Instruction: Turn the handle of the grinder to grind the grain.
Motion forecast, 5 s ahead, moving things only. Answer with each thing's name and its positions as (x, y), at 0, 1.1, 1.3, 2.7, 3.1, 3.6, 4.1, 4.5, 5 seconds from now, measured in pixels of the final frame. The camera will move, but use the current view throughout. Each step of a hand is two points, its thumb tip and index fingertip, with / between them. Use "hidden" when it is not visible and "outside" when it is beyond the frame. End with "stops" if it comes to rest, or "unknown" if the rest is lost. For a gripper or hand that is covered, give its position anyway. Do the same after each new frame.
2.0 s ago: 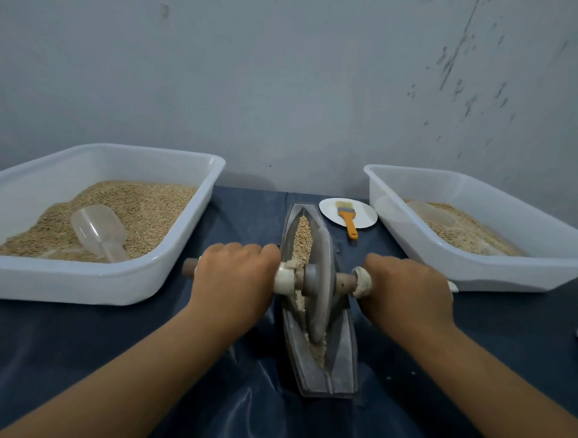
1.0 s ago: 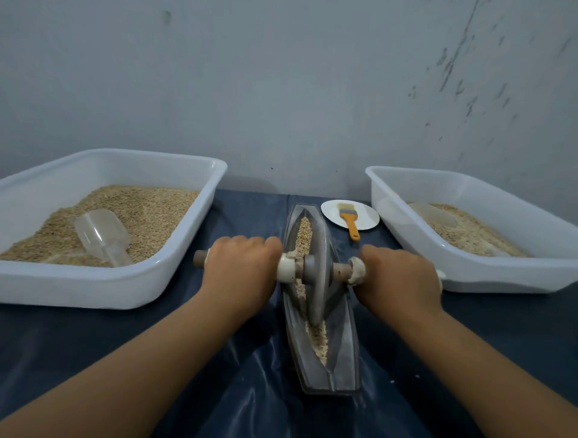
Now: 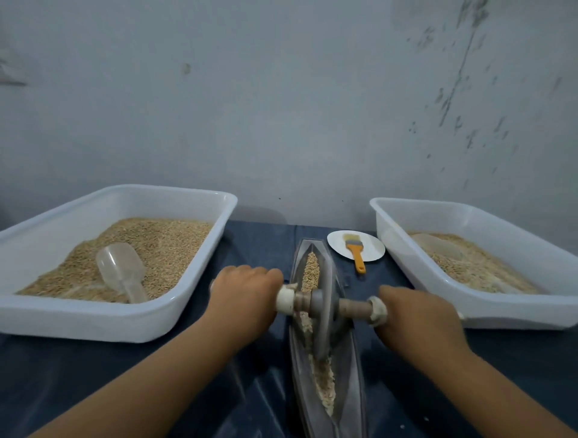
metal grinding wheel with wooden axle handles: (324, 304) (322, 287) (325, 277) (323, 282) (322, 285) (322, 272) (311, 268) (324, 271) (322, 284)
left hand: (263, 309)/(265, 299) (270, 286)/(270, 281) (276, 274)/(277, 268) (273, 281)/(272, 276) (272, 286)/(272, 280) (273, 276)/(273, 272) (274, 274)/(275, 269) (284, 266)/(283, 260) (278, 277)/(276, 275)
right hand: (374, 310)/(389, 312) (370, 296)/(375, 295) (365, 290)/(372, 292) (368, 291)/(373, 288) (368, 294)/(375, 292) (361, 284)/(369, 282) (355, 267)/(363, 265) (362, 283)/(368, 283) (365, 298)/(372, 297)

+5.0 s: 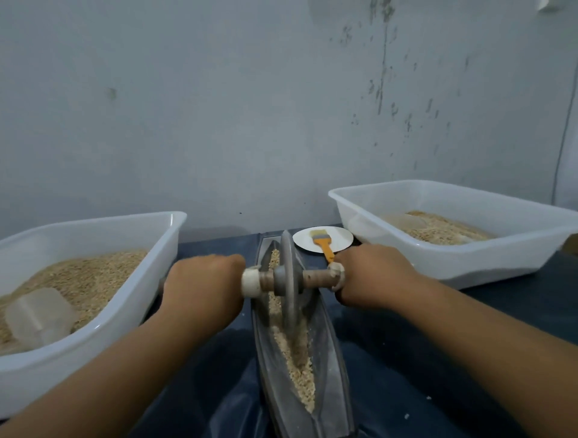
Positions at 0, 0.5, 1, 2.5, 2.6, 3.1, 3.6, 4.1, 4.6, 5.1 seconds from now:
metal grinding wheel with wooden axle handles: (289, 280) (282, 278) (278, 269) (285, 278) (281, 264) (285, 263) (294, 273) (287, 282) (287, 277) (290, 268)
left hand: (239, 284)/(234, 281) (238, 285)/(231, 282) (238, 271)/(231, 273) (235, 289)/(232, 284) (244, 278)/(237, 269) (245, 275)/(238, 264) (244, 280)/(240, 274) (234, 298)/(232, 291) (237, 292)/(233, 282) (242, 279)/(238, 268)
right hand: (339, 285)/(346, 283) (335, 276)/(338, 272) (328, 270)/(335, 262) (331, 279)/(338, 275) (318, 264)/(325, 258) (323, 261)/(324, 259) (335, 284)/(339, 278) (336, 281)/(339, 277) (329, 275)/(337, 271) (325, 272)/(334, 269)

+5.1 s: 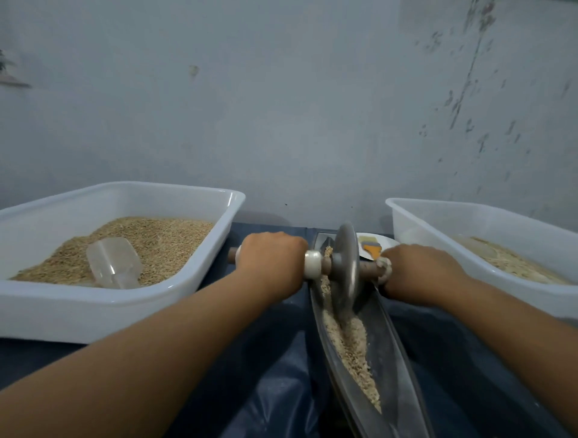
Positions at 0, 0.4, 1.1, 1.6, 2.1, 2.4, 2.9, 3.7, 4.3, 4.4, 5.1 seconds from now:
metal grinding wheel with wooden axle handles: (346, 268) (343, 279) (349, 293) (340, 254) (364, 302) (348, 270) (352, 267) (344, 258) (350, 291) (345, 271) (349, 277)
left hand: (296, 269)/(295, 258) (289, 283)/(291, 274) (288, 295)/(293, 284) (293, 259)/(296, 247) (304, 288)/(309, 276) (296, 270)/(298, 257) (297, 268)/(301, 250) (301, 260)/(301, 248) (287, 296)/(291, 290) (294, 275)/(295, 268) (301, 279)/(304, 267)
right hand: (381, 281)/(391, 280) (388, 291)/(395, 286) (397, 305)/(403, 303) (380, 264)/(386, 260) (412, 341)/(417, 332) (386, 286)/(393, 281) (384, 290)/(390, 284) (381, 274)/(387, 269) (398, 309)/(410, 304) (382, 280)/(393, 278) (390, 307)/(398, 298)

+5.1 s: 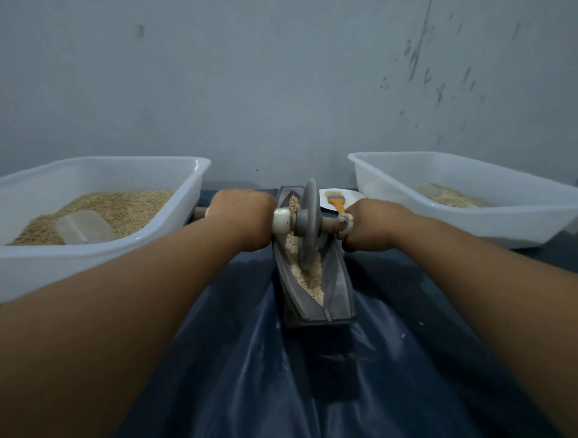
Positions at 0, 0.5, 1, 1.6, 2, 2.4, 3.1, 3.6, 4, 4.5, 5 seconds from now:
metal grinding wheel with wooden axle handles: (309, 223) (315, 236) (298, 207) (304, 227) (303, 223) (309, 230) (316, 247) (307, 215) (309, 237) (304, 211) (319, 243)
left hand: (266, 229)/(267, 218) (260, 244)/(266, 232) (262, 216)/(263, 208) (256, 236)/(261, 228) (258, 236)/(263, 225) (256, 237)/(263, 229) (252, 267)/(257, 251) (264, 217)/(268, 205) (254, 243)/(264, 233) (266, 222)/(265, 208) (256, 251)/(265, 235)
right hand: (346, 245)/(353, 237) (358, 262)/(362, 252) (339, 215)/(344, 210) (349, 242)/(354, 233) (345, 230)/(353, 224) (351, 251)/(356, 242) (376, 274)/(364, 261) (348, 233)/(349, 225) (361, 255)/(366, 246) (347, 222)/(350, 218) (379, 271)/(378, 262)

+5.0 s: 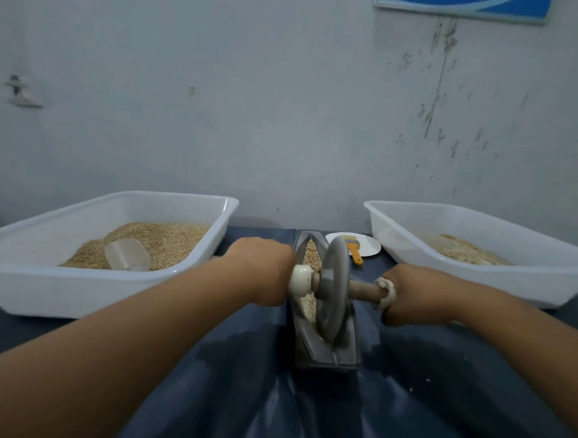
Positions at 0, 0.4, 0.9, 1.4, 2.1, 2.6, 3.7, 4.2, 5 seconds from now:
metal grinding wheel with wooden axle handles: (333, 286) (322, 265) (321, 257) (334, 287) (318, 254) (321, 284) (330, 290) (326, 289) (318, 269)
left hand: (275, 288)/(284, 274) (278, 267)/(283, 259) (283, 263)/(284, 250) (279, 286)/(286, 274) (284, 261)/(285, 250) (270, 287)/(272, 283) (279, 280)/(284, 270) (280, 282)/(286, 273) (281, 273)/(283, 264)
right hand: (388, 318)/(388, 309) (364, 276)/(370, 275) (362, 269)/(367, 266) (391, 315)/(394, 308) (361, 267)/(366, 263) (378, 298)/(383, 291) (380, 309)/(381, 302) (379, 309)/(386, 302) (350, 276)/(360, 274)

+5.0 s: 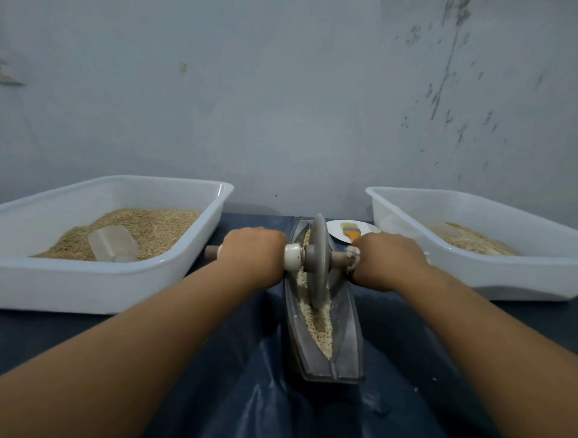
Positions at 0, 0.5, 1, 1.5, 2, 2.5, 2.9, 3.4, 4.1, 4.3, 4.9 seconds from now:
metal grinding wheel with wooden axle handles: (317, 259) (315, 269) (323, 268) (321, 273) (316, 278) (323, 287) (329, 286) (326, 276) (332, 291) (324, 281) (320, 276)
left hand: (277, 263)/(279, 253) (270, 272)/(274, 266) (281, 265)/(279, 255) (274, 263)/(273, 260) (269, 275)/(265, 269) (269, 297)/(268, 281) (280, 281)/(279, 268) (278, 267)/(278, 260) (260, 302)/(270, 279) (267, 286)/(271, 271) (268, 272)/(268, 266)
right hand: (351, 266)/(361, 265) (353, 271)/(365, 270) (359, 281)/(366, 278) (361, 280)/(372, 279) (361, 276)/(373, 274) (366, 290)/(384, 286) (368, 291)/(386, 289) (362, 277)/(374, 278) (374, 290)/(395, 293) (365, 281)/(381, 282) (365, 275)/(373, 273)

